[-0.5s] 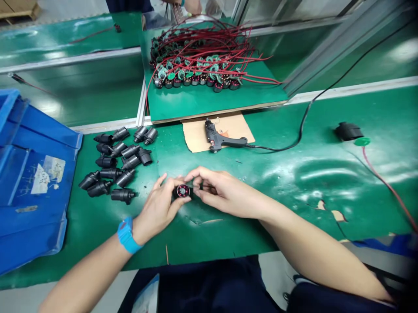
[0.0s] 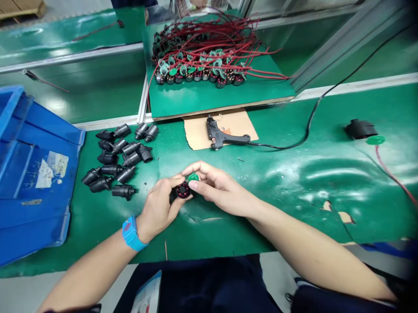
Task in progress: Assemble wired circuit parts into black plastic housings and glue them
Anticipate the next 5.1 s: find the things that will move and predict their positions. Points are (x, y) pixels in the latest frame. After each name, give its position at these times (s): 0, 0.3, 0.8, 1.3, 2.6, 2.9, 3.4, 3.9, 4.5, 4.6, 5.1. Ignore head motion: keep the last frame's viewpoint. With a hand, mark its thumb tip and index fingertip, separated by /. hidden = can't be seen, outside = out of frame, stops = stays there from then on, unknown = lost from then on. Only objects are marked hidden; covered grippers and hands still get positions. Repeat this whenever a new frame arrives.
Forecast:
black plastic housing: (180, 190) (184, 197) (186, 195) (268, 154) (346, 130) stops
wired coil with green circuit board: (189, 183) (194, 188) (194, 189) (286, 166) (367, 137) stops
black plastic housing: (145, 153) (145, 153) (145, 153) (145, 153) (190, 176) (201, 177) (196, 181) (183, 189) (188, 195) stops
wired coil with green circuit board: hidden hidden hidden hidden (221, 79) (201, 87) (194, 108) (229, 186) (201, 191) (195, 192) (194, 193)
left hand: (187, 194)/(185, 182) (187, 197)/(189, 186) (184, 197)/(191, 187) (148, 170)/(154, 152) (184, 180)/(189, 172) (188, 189)/(188, 164) (193, 188)/(201, 177) (186, 193)/(179, 170) (196, 203)/(189, 177) (198, 204)/(189, 177) (201, 204)/(189, 174)
right hand: (188, 185)/(183, 178) (185, 194)/(186, 182) (187, 198)/(187, 182) (274, 165)/(285, 156) (225, 86)/(213, 75) (206, 89)/(198, 83) (200, 108)/(196, 108) (232, 180)/(227, 177) (207, 185)/(197, 182) (202, 188)/(191, 184) (202, 188)/(190, 183)

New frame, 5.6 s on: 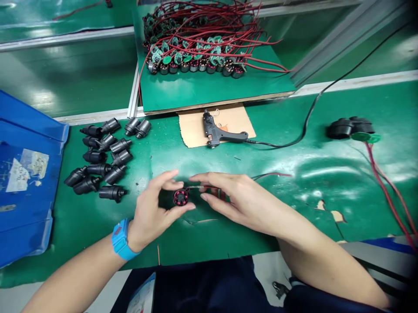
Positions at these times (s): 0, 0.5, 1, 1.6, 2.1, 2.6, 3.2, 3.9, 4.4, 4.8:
black plastic housing: (178, 197) (178, 196) (192, 194) (223, 179) (351, 134) (339, 137) stops
wired coil with green circuit board: (185, 194) (187, 191) (201, 194) (236, 181) (361, 142) (357, 147) stops
black plastic housing: (121, 157) (121, 157) (121, 157) (121, 157) (132, 159) (148, 165) (143, 174) (172, 199) (178, 197) (180, 197)
wired coil with green circuit board: hidden hidden hidden hidden hidden (244, 68) (203, 96) (212, 213) (189, 198) (196, 193)
left hand: (194, 205)/(179, 171) (190, 201)/(183, 176) (186, 203)/(199, 193) (160, 178)/(148, 154) (138, 162)/(132, 151) (151, 171)/(149, 157) (153, 178)/(152, 165) (179, 206)/(182, 182) (184, 205)/(191, 184) (186, 206)/(192, 188)
right hand: (205, 194)/(188, 183) (194, 193)/(180, 184) (183, 201)/(179, 187) (242, 178)/(236, 176) (344, 125)/(336, 120) (239, 73)/(235, 72) (206, 92)/(200, 91) (211, 209)/(214, 210) (199, 197)/(192, 189) (207, 193)/(196, 182)

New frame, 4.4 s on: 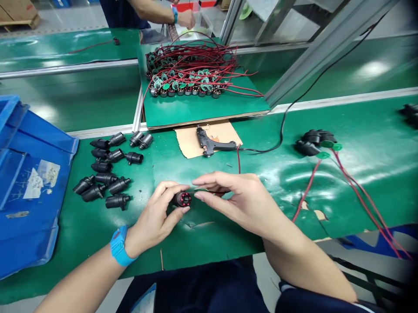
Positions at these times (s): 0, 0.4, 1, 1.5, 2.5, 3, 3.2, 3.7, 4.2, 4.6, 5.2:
black plastic housing: (180, 199) (181, 199) (182, 204) (185, 206) (186, 199) (187, 202) (183, 207) (229, 182) (305, 141) (313, 132) (313, 132)
wired coil with green circuit board: (190, 197) (195, 194) (188, 201) (194, 199) (194, 194) (195, 197) (194, 199) (246, 187) (322, 150) (320, 142) (320, 142)
black plastic housing: (134, 157) (134, 157) (134, 157) (134, 157) (134, 157) (134, 157) (134, 157) (134, 157) (142, 164) (157, 182) (156, 184)
left hand: (185, 206)/(190, 188) (187, 208)/(192, 191) (192, 213)/(192, 197) (191, 206)/(192, 194) (179, 202)/(189, 190) (184, 206)/(194, 192) (187, 211)/(189, 192) (159, 185)/(157, 160) (143, 168)/(143, 159) (162, 183)/(158, 176) (163, 188)/(161, 182)
right hand: (198, 195)/(192, 188) (204, 193)/(195, 184) (198, 197)/(191, 194) (210, 200)/(197, 182) (185, 204)/(180, 187) (187, 206)/(181, 186) (200, 202)/(192, 182) (238, 190)/(240, 179) (308, 144)/(317, 143) (229, 100)/(226, 99) (224, 93)/(221, 89)

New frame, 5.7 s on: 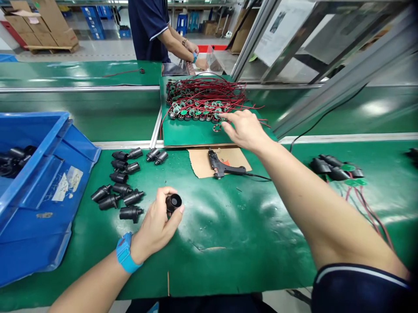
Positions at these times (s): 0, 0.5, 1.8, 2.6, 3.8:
black plastic housing: (173, 203) (173, 206) (191, 221) (196, 230) (199, 232)
wired coil with green circuit board: (218, 124) (227, 159) (219, 213) (215, 229) (211, 226)
left hand: (180, 206)/(175, 197) (180, 209)/(174, 201) (195, 230)/(190, 215) (204, 246)/(207, 232) (200, 243)/(209, 224)
right hand: (222, 125)/(219, 116) (234, 159)/(232, 154) (213, 211)/(213, 211) (213, 227)/(211, 225) (201, 235)/(195, 219)

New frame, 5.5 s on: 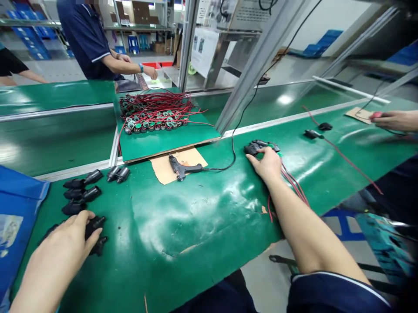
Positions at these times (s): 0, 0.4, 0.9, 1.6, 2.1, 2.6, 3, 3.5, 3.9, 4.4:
black plastic housing: hidden (125, 214) (135, 216) (134, 218) (135, 222) (157, 238) (159, 235) (159, 234) (162, 231) (162, 230)
wired coil with green circuit board: hidden hidden (185, 122) (179, 138) (185, 183) (167, 237) (166, 225) (165, 227) (166, 225) (166, 224)
right hand: (248, 155)/(256, 152) (195, 135)/(197, 133) (183, 126)/(185, 122) (174, 140)/(183, 141) (185, 182)/(182, 179) (165, 232)/(163, 232) (171, 221)/(162, 215) (170, 223)/(162, 219) (168, 227)/(157, 214) (158, 240)/(152, 219)

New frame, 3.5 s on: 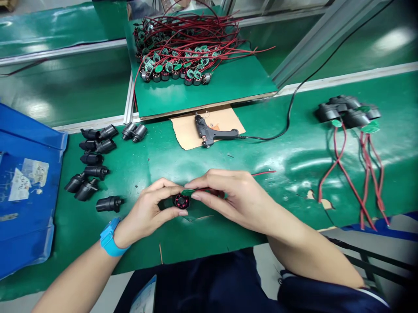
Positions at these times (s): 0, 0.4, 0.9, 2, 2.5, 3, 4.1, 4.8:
black plastic housing: (178, 201) (181, 198) (182, 198) (328, 108) (305, 111) stops
wired coil with green circuit board: (185, 196) (186, 193) (187, 192) (342, 112) (295, 121) stops
black plastic housing: (109, 204) (109, 204) (109, 204) (118, 199) (168, 195) (153, 186) (144, 206) (136, 208)
wired coil with green circuit board: hidden hidden hidden hidden (207, 75) (205, 81) (159, 204) (176, 195)
left hand: (186, 212)/(190, 194) (185, 204)/(188, 191) (177, 204)/(185, 194) (121, 206)/(121, 194) (164, 197)/(171, 187) (158, 189)/(153, 175) (167, 216)/(173, 195) (172, 216)/(168, 196)
right hand: (196, 195)/(185, 189) (191, 198)/(178, 182) (178, 210)/(172, 187) (303, 106)/(318, 97) (214, 72)/(209, 69) (208, 79)/(207, 80) (174, 195)/(146, 196) (167, 201)/(170, 195)

